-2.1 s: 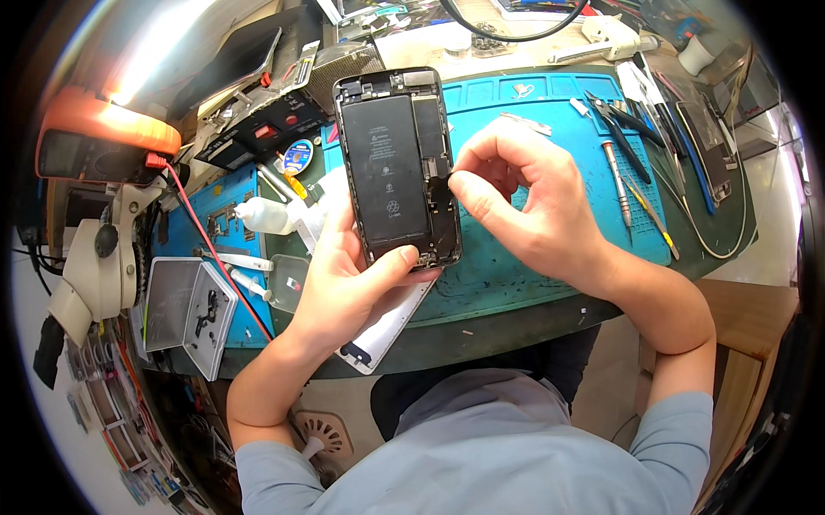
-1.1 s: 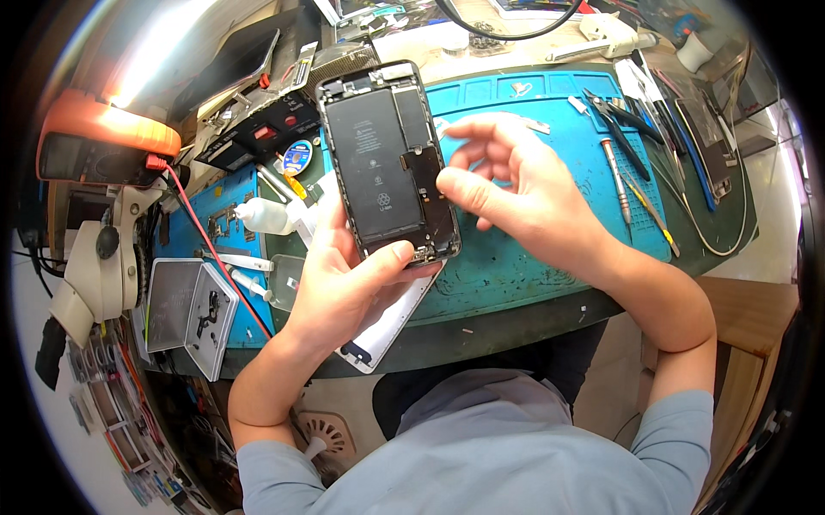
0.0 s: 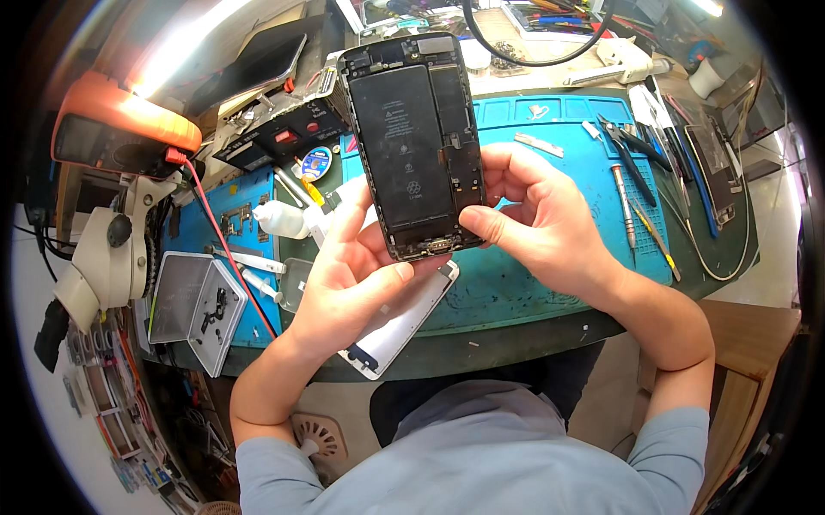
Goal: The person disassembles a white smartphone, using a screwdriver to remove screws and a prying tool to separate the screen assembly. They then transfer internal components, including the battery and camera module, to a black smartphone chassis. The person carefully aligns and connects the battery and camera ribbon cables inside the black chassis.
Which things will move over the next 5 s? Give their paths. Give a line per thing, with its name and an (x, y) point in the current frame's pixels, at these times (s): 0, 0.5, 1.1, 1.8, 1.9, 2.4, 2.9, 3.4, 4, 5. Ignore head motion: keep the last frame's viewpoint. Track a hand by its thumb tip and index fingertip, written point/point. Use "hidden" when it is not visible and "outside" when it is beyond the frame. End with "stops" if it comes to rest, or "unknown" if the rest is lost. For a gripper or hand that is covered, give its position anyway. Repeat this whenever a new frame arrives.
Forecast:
opened black smartphone chassis: (415, 148) (412, 151) (417, 156) (422, 161) (424, 160) (427, 165) (397, 154) (396, 157) (406, 156) (411, 158)
left hand: (413, 266)/(385, 164) (402, 237)/(390, 166) (408, 249)/(388, 169) (415, 250)/(394, 175) (421, 258)/(395, 173) (440, 261)/(407, 176) (420, 240)/(382, 169) (421, 249)/(383, 171) (426, 265)/(385, 172) (427, 263)/(381, 163)
right hand: (466, 216)/(455, 173) (462, 218)/(451, 175) (454, 236)/(454, 175) (446, 251)/(453, 170) (448, 251)/(454, 172) (445, 251)/(444, 184) (452, 256)/(441, 236) (461, 258)/(451, 243) (457, 260)/(445, 245) (459, 260)/(442, 244)

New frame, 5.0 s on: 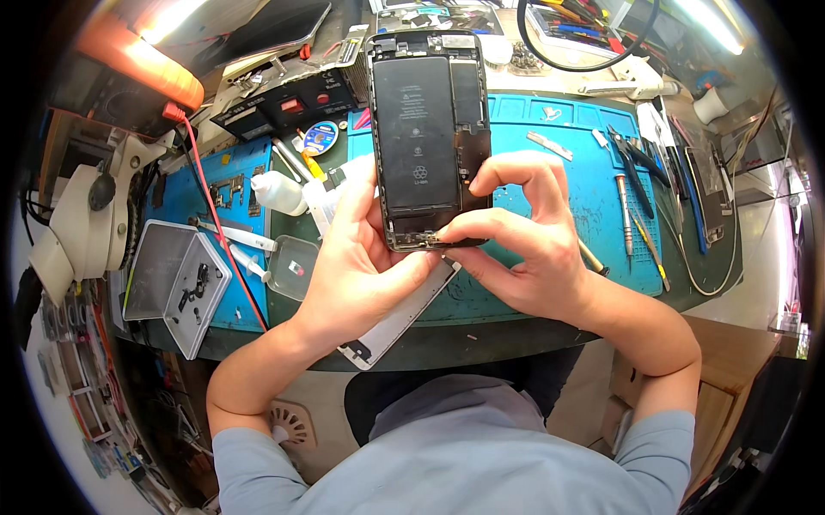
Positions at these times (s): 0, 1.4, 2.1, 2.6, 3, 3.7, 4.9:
opened black smartphone chassis: (429, 142) (430, 135) (426, 134) (425, 137) (424, 136) (411, 139) (411, 137)
left hand: (436, 251)/(395, 143) (424, 238)/(400, 149) (415, 233)/(398, 153) (422, 235)/(397, 150) (430, 242)/(399, 148) stops
right hand: (465, 251)/(454, 233) (467, 252)/(453, 234) (468, 250)/(451, 234) (467, 252)/(453, 235) (466, 249)/(453, 235) (473, 241)/(473, 234) (475, 231)/(485, 184)

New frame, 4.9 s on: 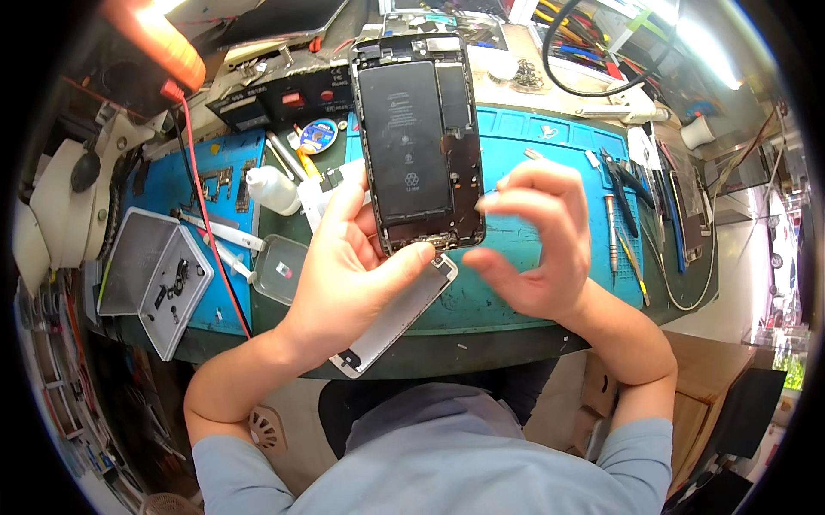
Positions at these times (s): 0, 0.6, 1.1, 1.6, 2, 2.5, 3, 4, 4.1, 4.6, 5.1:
opened black smartphone chassis: (419, 143) (441, 164) (427, 173) (424, 218) (440, 220) (441, 220) (441, 220) (442, 217) stops
left hand: (433, 246)/(399, 158) (452, 278)/(430, 178) (400, 226)/(394, 166) (377, 206)/(353, 145) (355, 185)/(371, 158) (361, 189)/(372, 158) (360, 194)/(374, 163) (327, 175)/(377, 154) (324, 173)/(377, 154) (357, 193)/(381, 155) (364, 207)/(370, 162)
right hand: (475, 242)/(493, 197) (478, 215)/(464, 184) (474, 224)/(457, 193) (484, 219)/(454, 196) (495, 209)/(469, 184) (498, 210)/(474, 185) (498, 209)/(475, 186) (498, 202)/(476, 180) (498, 202)/(476, 180) (500, 201)/(481, 177) (501, 207)/(481, 181)

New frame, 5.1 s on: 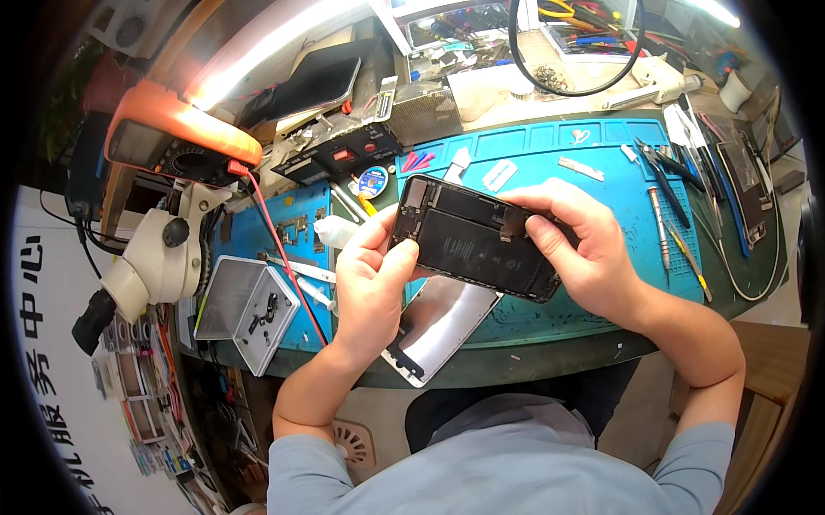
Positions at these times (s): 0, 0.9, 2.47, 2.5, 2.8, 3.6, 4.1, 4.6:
opened black smartphone chassis: (477, 238) (484, 230) (484, 231) (483, 230) (501, 205) (588, 148) (586, 165) (592, 167)
left hand: (411, 241)/(415, 200) (388, 233)/(418, 184) unknown

